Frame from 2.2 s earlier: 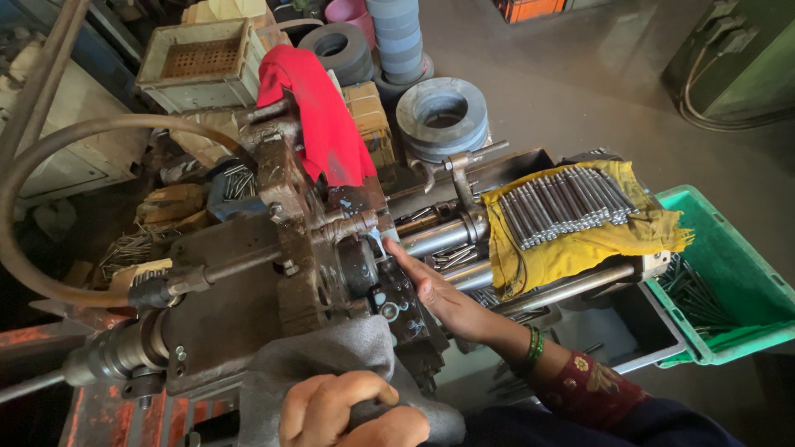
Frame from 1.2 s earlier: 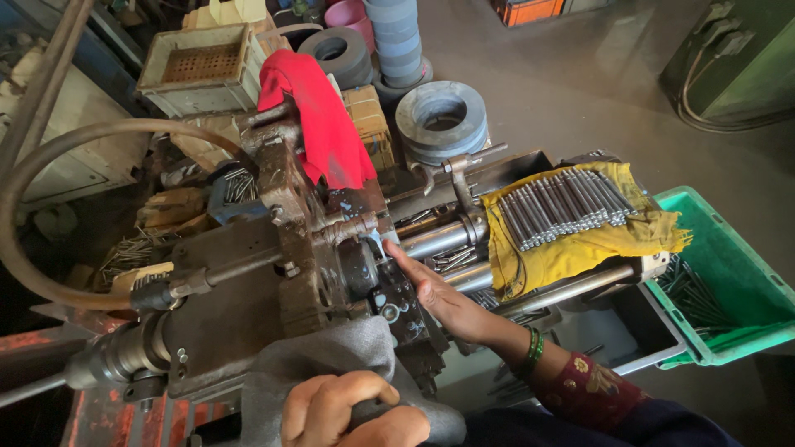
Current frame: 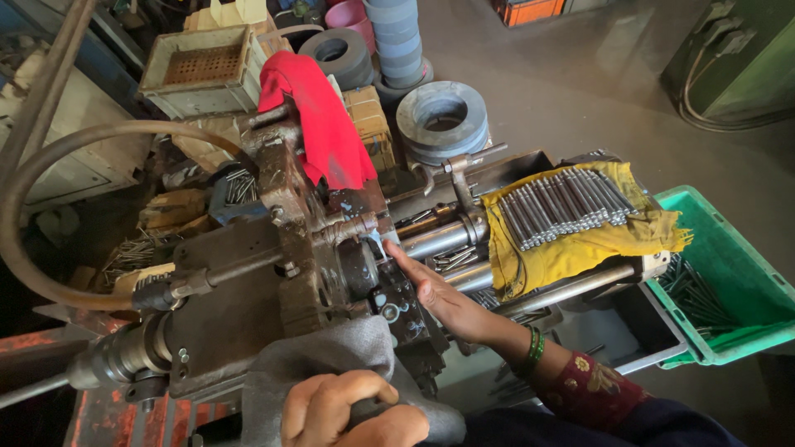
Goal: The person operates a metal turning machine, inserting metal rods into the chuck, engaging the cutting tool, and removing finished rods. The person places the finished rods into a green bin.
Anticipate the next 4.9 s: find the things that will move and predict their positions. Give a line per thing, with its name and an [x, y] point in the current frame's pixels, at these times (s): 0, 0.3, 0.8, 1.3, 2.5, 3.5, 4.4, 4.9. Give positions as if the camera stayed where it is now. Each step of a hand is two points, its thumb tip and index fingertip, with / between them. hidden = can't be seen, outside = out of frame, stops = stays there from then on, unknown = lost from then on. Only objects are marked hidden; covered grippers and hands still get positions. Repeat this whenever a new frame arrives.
short steel rod: hidden hidden hidden hidden [464, 217] [386, 258] stops
left hand: [429, 427]/[404, 442] [429, 431]/[402, 446] [424, 432]/[404, 428] [419, 419]/[414, 412] [425, 417]/[415, 405] [412, 415]/[400, 420] [414, 425]/[398, 436] [419, 431]/[405, 428]

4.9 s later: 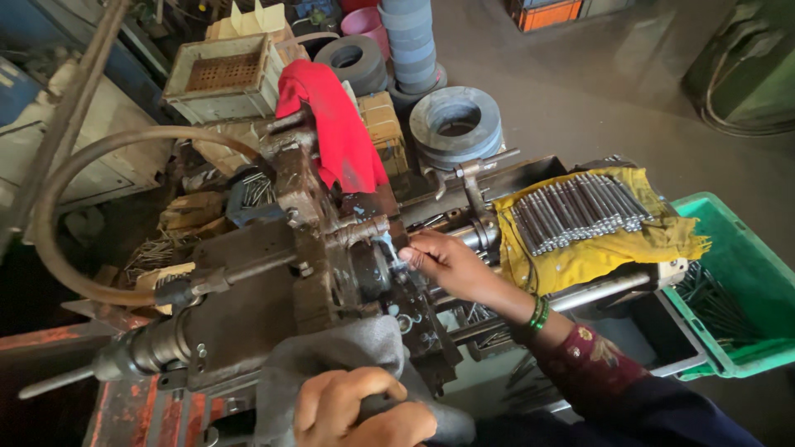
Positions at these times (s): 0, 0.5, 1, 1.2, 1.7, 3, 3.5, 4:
short steel rod: [401, 262] [439, 245] [415, 255] [416, 258] [403, 264] [396, 264] stops
right hand: [403, 257]/[415, 262] [455, 237]/[453, 238] [442, 246]/[428, 243] [441, 246]/[427, 244] [433, 264]/[408, 246] [432, 276]/[398, 252] stops

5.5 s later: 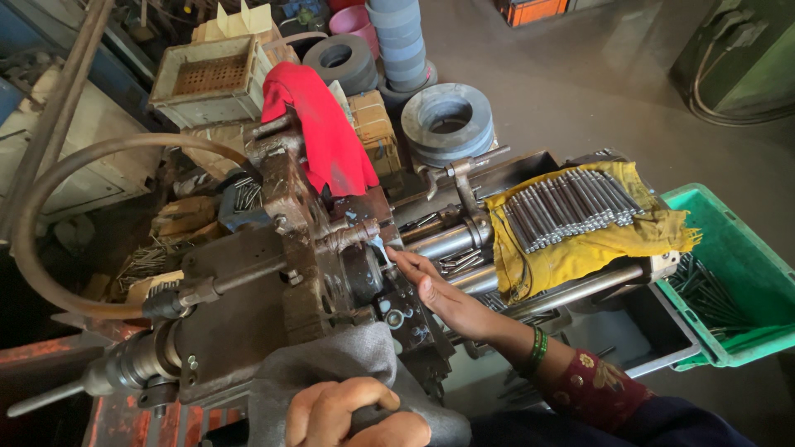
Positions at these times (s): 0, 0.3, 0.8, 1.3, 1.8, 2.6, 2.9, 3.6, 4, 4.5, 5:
short steel rod: hidden hidden hidden hidden hidden hidden hidden hidden [489, 223] [403, 264] [397, 264]
left hand: [420, 426]/[406, 434] [419, 425]/[405, 432] [421, 424]/[407, 433] [422, 427]/[407, 439] [423, 430]/[409, 435] [423, 440]/[408, 443] [418, 439]/[409, 442] [424, 439]/[408, 446] [422, 437]/outside [428, 443]/[416, 441] outside

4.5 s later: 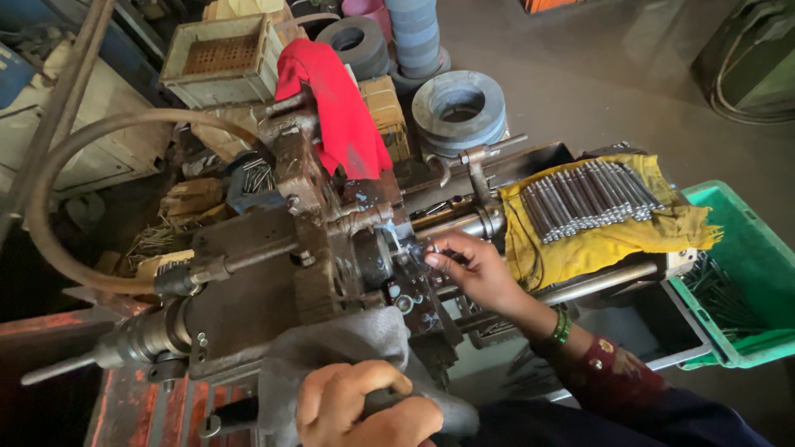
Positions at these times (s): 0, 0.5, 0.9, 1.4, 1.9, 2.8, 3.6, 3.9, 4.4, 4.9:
cloth-covered machine lever: [383, 401] [383, 407] [380, 408] [381, 408] [382, 410] stops
short steel rod: [412, 251] [407, 251] [406, 251] [406, 252] [407, 251] [407, 251] [401, 253] stops
left hand: [435, 427]/[423, 424] [436, 431]/[423, 431] [435, 434]/[424, 429] [438, 440]/[419, 437] [446, 431]/[422, 433] [443, 436]/[423, 436] stops
right hand: [430, 260]/[429, 254] [426, 253]/[423, 254] [427, 255]/[425, 255] [427, 260]/[427, 260] [428, 260]/[429, 261] [429, 261]/[429, 259] [408, 250]/[415, 256] [404, 249]/[412, 256] [403, 251]/[410, 257] [401, 252]/[406, 258]

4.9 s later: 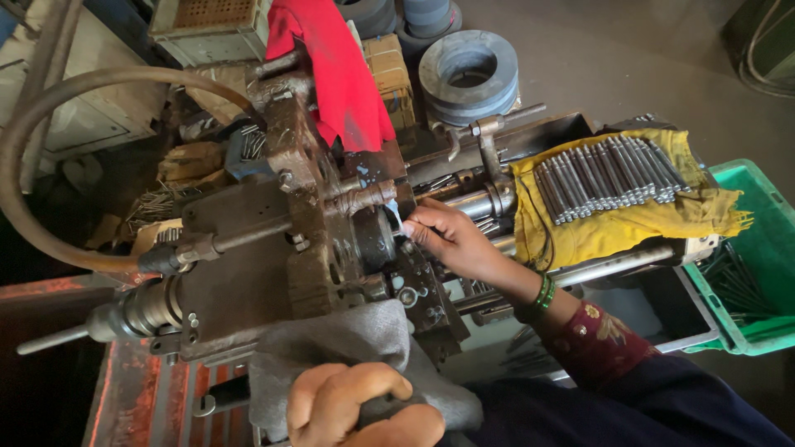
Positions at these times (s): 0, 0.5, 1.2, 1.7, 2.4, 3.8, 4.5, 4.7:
cloth-covered machine lever: [384, 407] [384, 408] [381, 406] [381, 403] [379, 396] stops
short steel rod: [400, 231] [452, 218] [419, 226] [403, 231] stops
left hand: [438, 429]/[424, 434] [435, 432]/[425, 438] [429, 423]/[421, 427] [430, 415]/[426, 419] [428, 412]/[413, 419] [431, 410]/[421, 409] [425, 415]/[420, 412] [421, 409]/[419, 407]
right hand: [406, 231]/[410, 236] [469, 209]/[466, 211] [445, 222]/[433, 214] [440, 244]/[405, 216] [446, 250]/[407, 217] stops

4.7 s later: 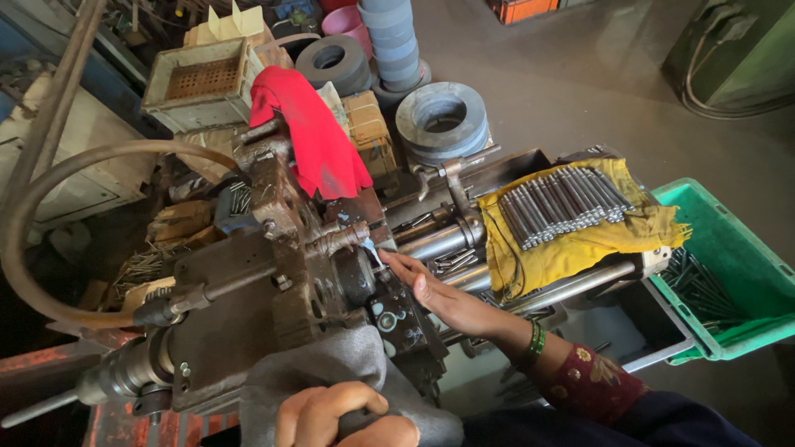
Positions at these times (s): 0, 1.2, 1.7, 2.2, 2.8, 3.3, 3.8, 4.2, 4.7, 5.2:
left hand: [403, 434]/[400, 433] [408, 426]/[399, 430] [418, 435]/[401, 440] [414, 435]/[400, 436] [422, 439]/[401, 442] [415, 444]/[402, 441] [409, 433]/[404, 433] [411, 436]/[403, 436] [405, 427]/[403, 431] [406, 429]/[401, 427]
right hand: [420, 282]/[383, 255] [418, 280]/[384, 252] [420, 279]/[384, 250] [419, 277]/[382, 250] [419, 278]/[384, 250] [419, 281]/[386, 251] [505, 200]/[511, 187] [503, 200]/[510, 189] [442, 241]/[437, 230] [453, 236]/[442, 231]

